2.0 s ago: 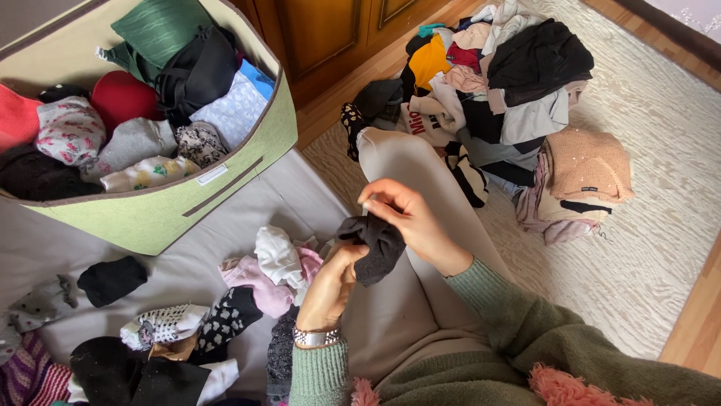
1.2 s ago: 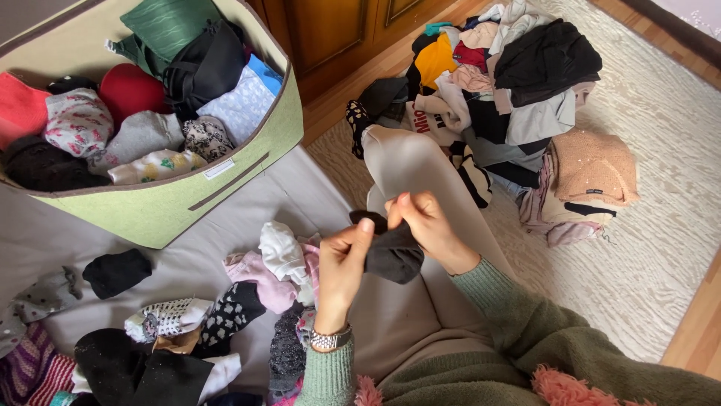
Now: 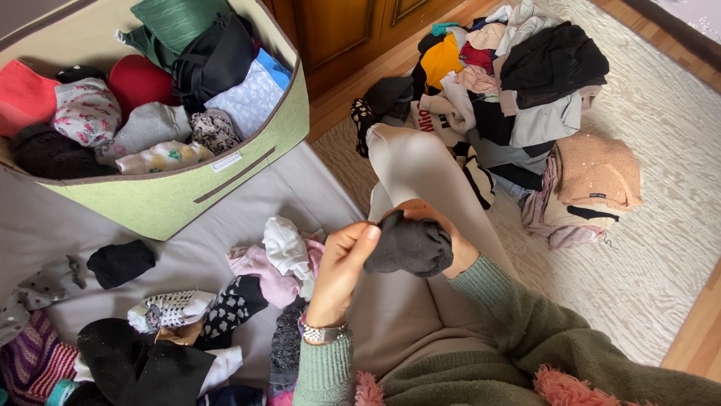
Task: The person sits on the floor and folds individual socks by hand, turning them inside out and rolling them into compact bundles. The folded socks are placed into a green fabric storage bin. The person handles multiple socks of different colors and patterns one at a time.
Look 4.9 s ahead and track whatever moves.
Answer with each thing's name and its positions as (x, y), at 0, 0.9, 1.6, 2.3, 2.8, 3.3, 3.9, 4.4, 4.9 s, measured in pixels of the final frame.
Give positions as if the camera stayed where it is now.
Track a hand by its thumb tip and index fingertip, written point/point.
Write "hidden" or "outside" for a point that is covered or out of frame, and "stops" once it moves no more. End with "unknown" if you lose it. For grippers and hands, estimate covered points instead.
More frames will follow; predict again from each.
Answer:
black sock bundle: (408, 246) (366, 238) (290, 252) (100, 216) (101, 216) (107, 227) stops
left hand: (375, 227)/(378, 250) (378, 242)/(360, 205) (300, 271)/(278, 237) (118, 228)/(94, 213) (131, 231)/(88, 212) (224, 289)/(184, 265) (313, 296)/(299, 282) (259, 347)/(248, 329) (255, 325)/(247, 302)
right hand: (396, 209)/(403, 232) (369, 223)/(372, 230) (332, 277)/(307, 214) (301, 276)/(278, 246) (304, 279)/(283, 255) (335, 272)/(320, 244) (334, 293)/(315, 270) (325, 270)/(314, 259) (293, 309)/(280, 276)

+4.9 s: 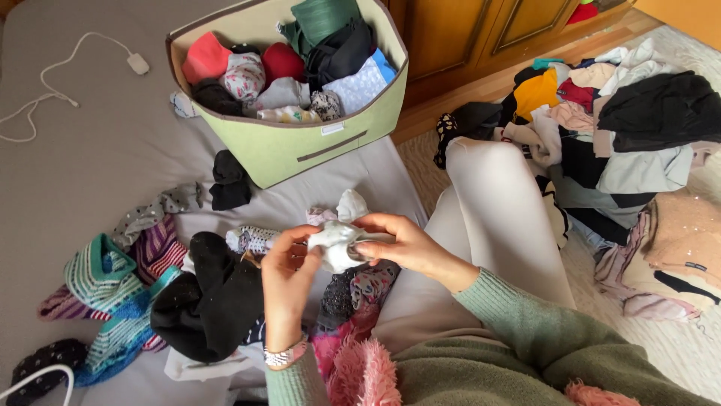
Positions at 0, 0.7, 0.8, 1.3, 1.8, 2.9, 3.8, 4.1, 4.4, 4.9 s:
off-white ankle sock: (338, 245) (372, 213) (377, 217) (378, 229) (371, 216) (324, 217) (358, 199) (354, 194) (355, 188) (402, 184)
off-white ankle sock: (341, 247) (374, 222) (379, 225) (380, 238) (373, 226) (359, 223) (330, 225) stops
left hand: (323, 252)/(322, 231) (366, 238)/(355, 217) (363, 239)/(361, 224) (367, 241)/(366, 227) (346, 225)/(350, 216) (295, 229)/(299, 233) (314, 202)/(314, 196) (305, 197)/(303, 188) (310, 196)/(299, 183) (347, 205)/(344, 195)
right hand: (353, 249)/(348, 225) (383, 212)/(375, 214) (385, 211)/(378, 216) (381, 208)/(365, 213) (405, 195)/(383, 214) (382, 226)/(378, 227) (387, 202)/(396, 209) (405, 210)/(411, 215) (419, 191)/(415, 199) (458, 164)/(438, 166)

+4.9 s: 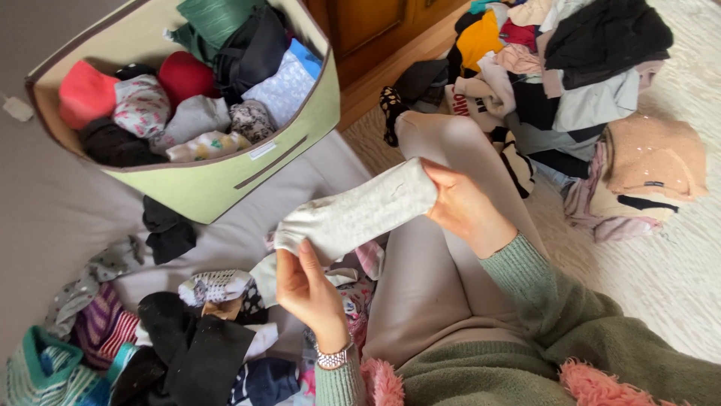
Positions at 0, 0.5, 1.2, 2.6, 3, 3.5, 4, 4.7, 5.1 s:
off-white ankle sock: (358, 211) (452, 196) (475, 179) (454, 192) (448, 193) (468, 185) stops
off-white ankle sock: (270, 276) (270, 276) (270, 276) (270, 276) (270, 276) (294, 278) (292, 278) (344, 261) (371, 238)
left hand: (302, 244)/(297, 232) (413, 227)/(403, 217) (476, 185)/(463, 180) (295, 183)/(297, 180) (257, 220)/(257, 211) (277, 272)/(265, 266) (306, 242)/(304, 241) (275, 231)/(276, 234) (283, 231)/(285, 236)
right hand: (417, 163)/(395, 171) (503, 155)/(495, 154) (473, 200)/(483, 167) (477, 198)/(482, 165) (468, 192)/(467, 167) (390, 233)/(382, 208) (328, 273)/(318, 238) (392, 260)/(384, 258) (441, 192)/(430, 208)

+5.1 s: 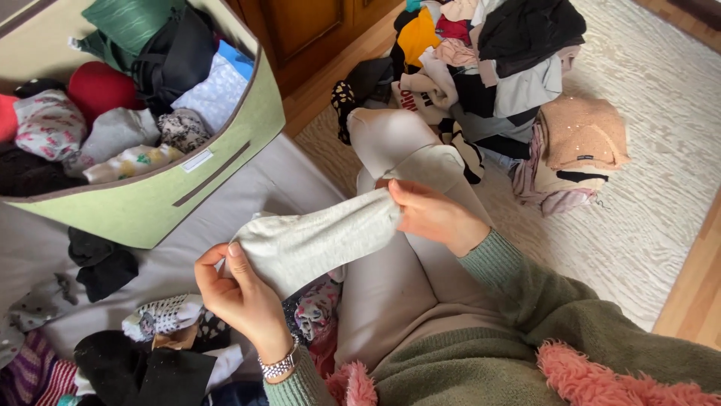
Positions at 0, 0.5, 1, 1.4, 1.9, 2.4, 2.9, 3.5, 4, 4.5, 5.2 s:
off-white ankle sock: (428, 169) (416, 180) (406, 190) (387, 194) (338, 203) (340, 200) (339, 215) (363, 234) (368, 236) (370, 250) (295, 264)
off-white ankle sock: (318, 239) (400, 186) (408, 179) (384, 188) (335, 203) (337, 201) (337, 215) (361, 234) (366, 236) (368, 252) (288, 269)
left hand: (230, 245)/(234, 250) (342, 208)/(340, 209) (380, 209)/(362, 208) (364, 194)/(356, 192) (347, 216)/(327, 199) (329, 224)/(327, 212) (319, 220)/(323, 207) (359, 224)/(361, 231) (347, 210)/(350, 213) (354, 225)/(355, 253) (296, 260)/(273, 228)
right hand: (390, 185)/(382, 202) (440, 132)/(433, 135) (440, 131)/(443, 128) (408, 162)/(410, 155) (350, 211)/(349, 214) (361, 193)/(343, 197) (343, 193)/(333, 200) (346, 189)/(348, 206) (370, 167)/(373, 211) (360, 187)/(358, 222) (297, 253)/(303, 241)

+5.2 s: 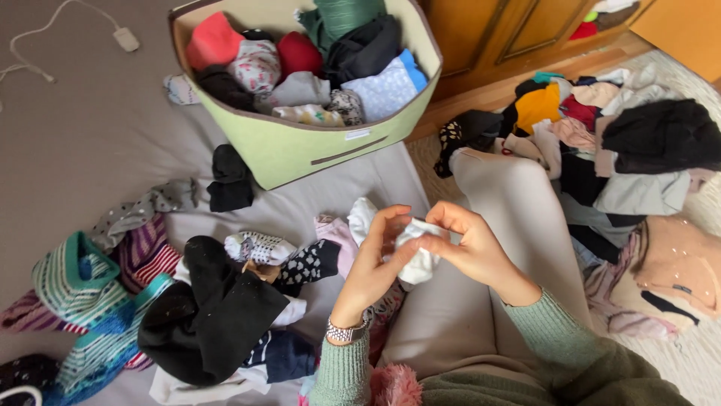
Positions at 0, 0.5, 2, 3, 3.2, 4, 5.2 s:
off-white ankle sock: (418, 250) (320, 229) (197, 165) stops
off-white ankle sock: (418, 250) (320, 229) (197, 165) stops
dark grey speckled sock: (349, 313) (349, 313) (349, 313) (349, 313) (348, 307) (313, 303) (305, 327)
left hand: (421, 247)/(408, 213) (307, 234)/(296, 212) (242, 228)/(218, 194) (357, 344)/(337, 297) (352, 338)/(342, 294) (337, 324)/(316, 298) (353, 315)/(348, 307)
right hand: (416, 243)/(424, 235) (336, 226)/(335, 216) (325, 238)/(310, 203) (383, 282)/(365, 273) (402, 264)/(388, 260) (386, 278)/(375, 264) (344, 291)/(327, 272)

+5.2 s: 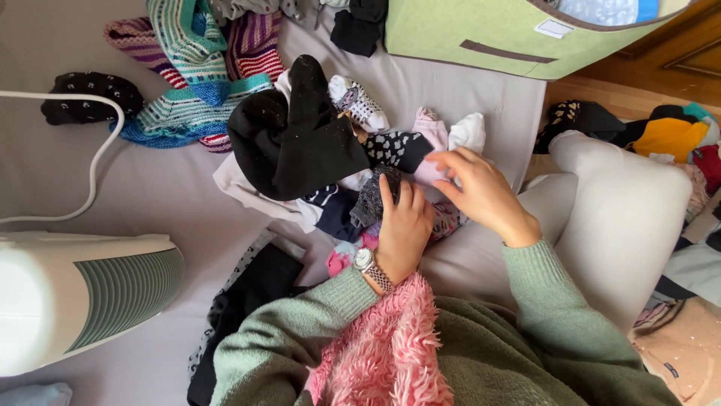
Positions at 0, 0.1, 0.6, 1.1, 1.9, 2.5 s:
dark grey speckled sock: (373, 197) (371, 195) (363, 211) (377, 189) (372, 199) hidden
large black garment: (293, 135) (293, 135) (284, 128) (440, 73) (420, 139) (418, 186)
small white folded sock: (283, 82) (283, 82) (283, 82) (283, 82) (283, 82) (324, 79)
left hand: (423, 212)/(421, 202) (418, 210)/(417, 201) (341, 235)/(340, 224) (373, 217)/(367, 204) (330, 168)/(325, 154) (326, 110)/(331, 80)
right hand: (435, 184)/(429, 157) (408, 180)/(403, 134) (310, 172)/(286, 122) (472, 84)/(480, 52) (438, 171)/(444, 126) (410, 163)/(408, 118)

